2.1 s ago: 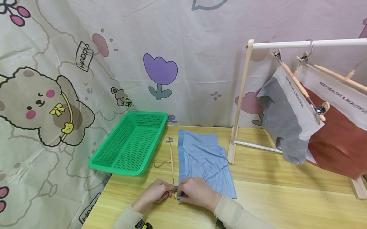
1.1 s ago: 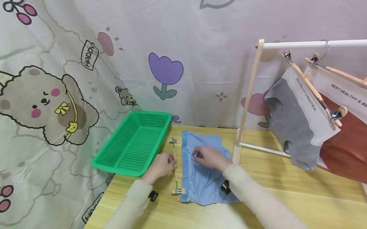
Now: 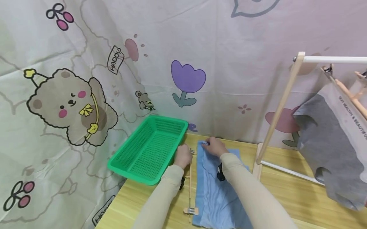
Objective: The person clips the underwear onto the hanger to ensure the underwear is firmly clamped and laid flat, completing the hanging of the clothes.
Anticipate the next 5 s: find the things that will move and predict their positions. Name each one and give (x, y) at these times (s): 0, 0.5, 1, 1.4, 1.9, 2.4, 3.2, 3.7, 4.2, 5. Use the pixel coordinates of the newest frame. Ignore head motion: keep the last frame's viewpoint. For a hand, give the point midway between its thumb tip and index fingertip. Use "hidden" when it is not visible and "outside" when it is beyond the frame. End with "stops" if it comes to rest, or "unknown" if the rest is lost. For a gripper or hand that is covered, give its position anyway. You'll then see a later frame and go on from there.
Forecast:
light blue underwear: (216, 188) (218, 190) (224, 190) (227, 188) (229, 188) (229, 188) (227, 189) stops
wooden clip hanger: (190, 179) (192, 178) (194, 177) (194, 175) (198, 175) (199, 174) (194, 175) stops
left hand: (185, 153) (188, 151) (192, 150) (192, 147) (196, 145) (198, 145) (189, 149) (190, 173) (192, 201) (190, 200)
right hand: (202, 147) (197, 148) (202, 145) (206, 145) (210, 145) (208, 144) (216, 156) (221, 164) (202, 161) (201, 160)

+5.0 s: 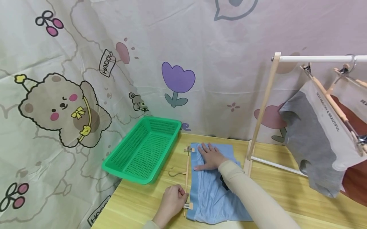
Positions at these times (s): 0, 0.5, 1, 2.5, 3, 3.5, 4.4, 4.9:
light blue underwear: (214, 186) (215, 186) (212, 188) (229, 184) (247, 184) (258, 174) (264, 143) (264, 134)
wooden clip hanger: (187, 175) (186, 173) (188, 164) (222, 150) (236, 145) (249, 136) (258, 98) (263, 90)
wooden clothes rack with white rails: (315, 121) (315, 121) (315, 121) (315, 121) (315, 121) outside (348, 128) (344, 127)
left hand: (183, 198) (182, 191) (181, 186) (196, 178) (210, 171) (223, 161) (234, 124) (245, 112)
right hand: (194, 159) (198, 158) (211, 159) outside unknown

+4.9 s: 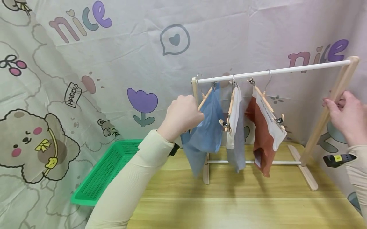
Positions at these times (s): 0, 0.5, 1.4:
left hand: (191, 117) (202, 114) unknown

